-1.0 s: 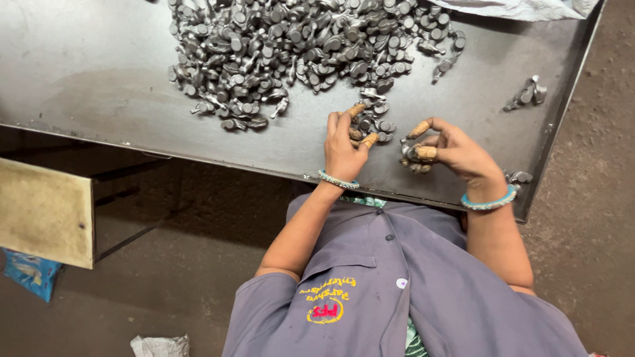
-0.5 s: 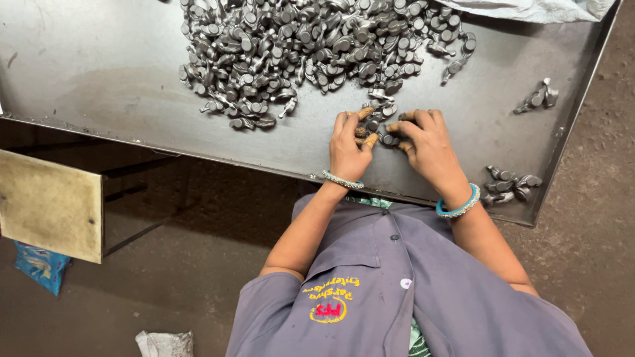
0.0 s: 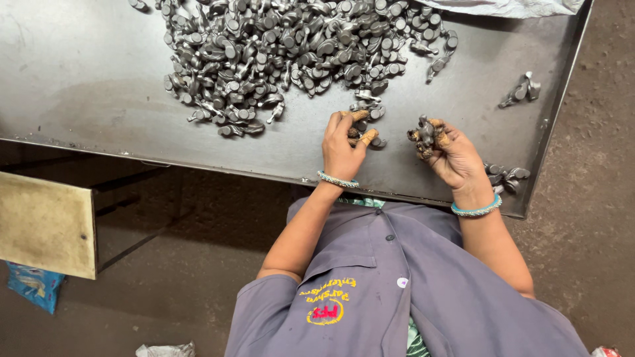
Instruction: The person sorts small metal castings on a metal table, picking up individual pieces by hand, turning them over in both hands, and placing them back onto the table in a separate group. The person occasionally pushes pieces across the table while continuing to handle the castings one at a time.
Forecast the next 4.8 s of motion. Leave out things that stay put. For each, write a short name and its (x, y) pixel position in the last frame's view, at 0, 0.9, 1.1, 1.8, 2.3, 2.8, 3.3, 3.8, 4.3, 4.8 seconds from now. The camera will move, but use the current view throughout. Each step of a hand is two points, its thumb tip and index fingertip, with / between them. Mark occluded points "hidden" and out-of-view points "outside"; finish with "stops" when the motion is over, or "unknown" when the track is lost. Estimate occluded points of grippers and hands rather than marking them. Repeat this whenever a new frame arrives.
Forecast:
small grey metal casting: (377, 143) (375, 138) (405, 134) (468, 27) hidden hidden hidden hidden hidden hidden
small grey metal casting: hidden (376, 111) (376, 111) (376, 111) (378, 114) (412, 134) (447, 82) hidden hidden hidden
small grey metal casting: hidden hidden hidden (364, 136) (359, 140) (379, 139) (384, 139) (392, 134) (403, 143) (444, 88)
small grey metal casting: hidden hidden hidden hidden hidden hidden (357, 131) (359, 134) (384, 139) (418, 4)
left hand: (372, 133)/(361, 115) (355, 129)/(346, 113) (354, 133)/(347, 113) (373, 144)/(368, 126) (365, 149)/(358, 131) (383, 146)/(378, 131) (369, 129)/(366, 115) (373, 132)/(372, 119) (387, 132)/(388, 126) (438, 2)/outside
right hand: (438, 129)/(426, 120) (373, 146)/(386, 128) (413, 131)/(413, 120) (452, 76)/(461, 59) (375, 125)/(383, 102) (427, 124)/(414, 119) (460, 89)/(468, 64) (406, 139)/(407, 122) (413, 139)/(408, 132) (451, 84)/(453, 74)

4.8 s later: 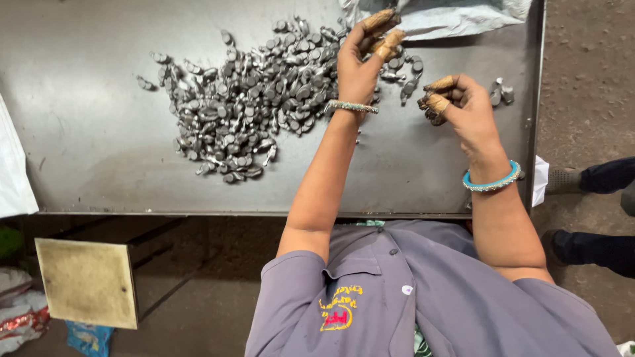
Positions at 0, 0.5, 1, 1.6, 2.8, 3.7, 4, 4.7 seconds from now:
small grey metal casting: hidden hidden hidden hidden (464, 176) (465, 154) (470, 150) (479, 150)
small grey metal casting: hidden hidden hidden hidden (502, 188) (511, 173) (489, 146) (489, 142)
left hand: (399, 33)/(393, 15) (366, 43)/(363, 26) (377, 54)/(377, 42) (362, 114)/(369, 104) (444, 166)/(454, 161) (457, 155)/(452, 142) (464, 145)/(456, 133) (462, 176)/(490, 166)
right hand: (433, 99)/(433, 89) (422, 106)/(423, 100) (458, 123)/(462, 117) (546, 140)/(538, 135) (503, 198)/(515, 182) (498, 179)/(510, 162) (496, 163)/(505, 148) (462, 206)/(479, 196)

